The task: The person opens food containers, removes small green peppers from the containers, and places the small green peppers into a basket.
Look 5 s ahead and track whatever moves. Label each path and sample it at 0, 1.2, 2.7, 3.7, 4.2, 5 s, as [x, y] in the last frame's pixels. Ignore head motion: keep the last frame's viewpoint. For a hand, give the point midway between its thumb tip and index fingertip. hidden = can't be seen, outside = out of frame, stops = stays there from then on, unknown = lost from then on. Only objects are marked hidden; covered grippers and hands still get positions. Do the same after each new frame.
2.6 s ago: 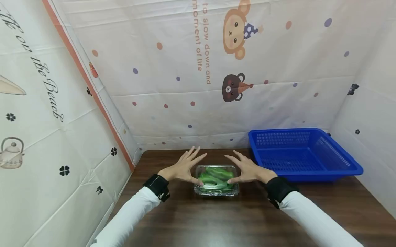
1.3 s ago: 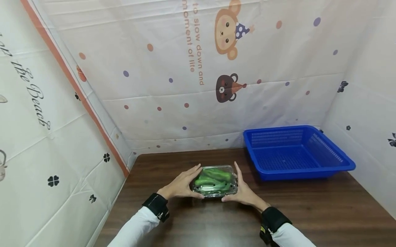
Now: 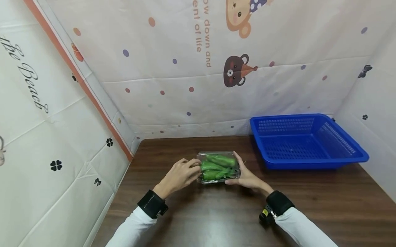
right hand: [231, 167] [238, 177] [242, 153] [236, 136] [229, 132] [220, 159]

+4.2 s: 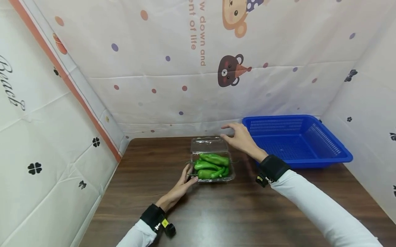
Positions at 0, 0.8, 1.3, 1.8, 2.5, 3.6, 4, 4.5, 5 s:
large tapered green pepper: [215, 159] [212, 158] [211, 159] [211, 148] [242, 110] [268, 133] [266, 146] [262, 151] [262, 151]
right hand: [223, 133] [213, 160] [215, 161] [214, 151] [244, 111] [269, 132] [267, 144] [264, 147] [264, 151]

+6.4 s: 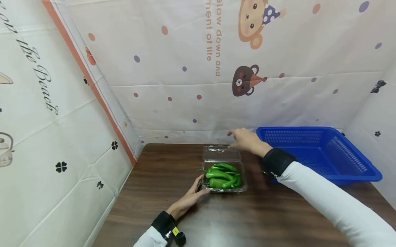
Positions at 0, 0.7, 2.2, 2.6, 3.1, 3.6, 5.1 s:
thin curved green pepper: [230, 183] hidden [243, 132] [270, 129] [278, 134] [277, 155] [273, 164]
right hand: [229, 142] [215, 178] [244, 134] [269, 126] [279, 132] [280, 151] [276, 149]

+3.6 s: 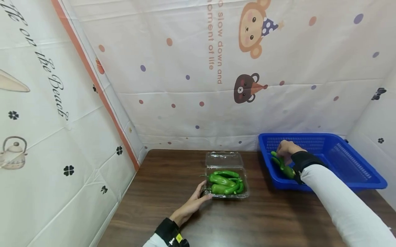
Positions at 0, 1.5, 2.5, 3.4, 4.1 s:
thin curved green pepper: [278, 161] [274, 170] stops
right hand: [282, 157] [278, 155] [239, 154] [231, 177] [229, 173]

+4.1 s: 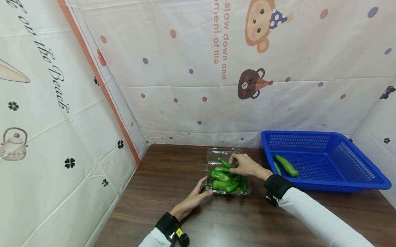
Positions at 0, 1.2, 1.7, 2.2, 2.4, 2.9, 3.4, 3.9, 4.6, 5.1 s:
slender dark green pepper: [228, 164] [222, 154] [226, 172] [228, 175] [228, 176] [226, 160] [251, 131] [281, 138] [279, 161] [278, 164]
right hand: [231, 170] [224, 159] [227, 176] [229, 179] [229, 181] [229, 165] [254, 135] [285, 143] [283, 163] [282, 169]

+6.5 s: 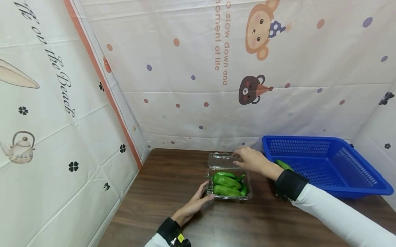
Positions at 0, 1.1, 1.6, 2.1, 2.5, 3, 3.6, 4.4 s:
thick light green pepper: [226, 191] [221, 190] [221, 189] [220, 182] [224, 160] [255, 136] [286, 151] [285, 172]
right hand: [234, 162] [221, 191] [222, 191] [221, 184] [224, 161] [257, 137] [284, 149] [284, 162]

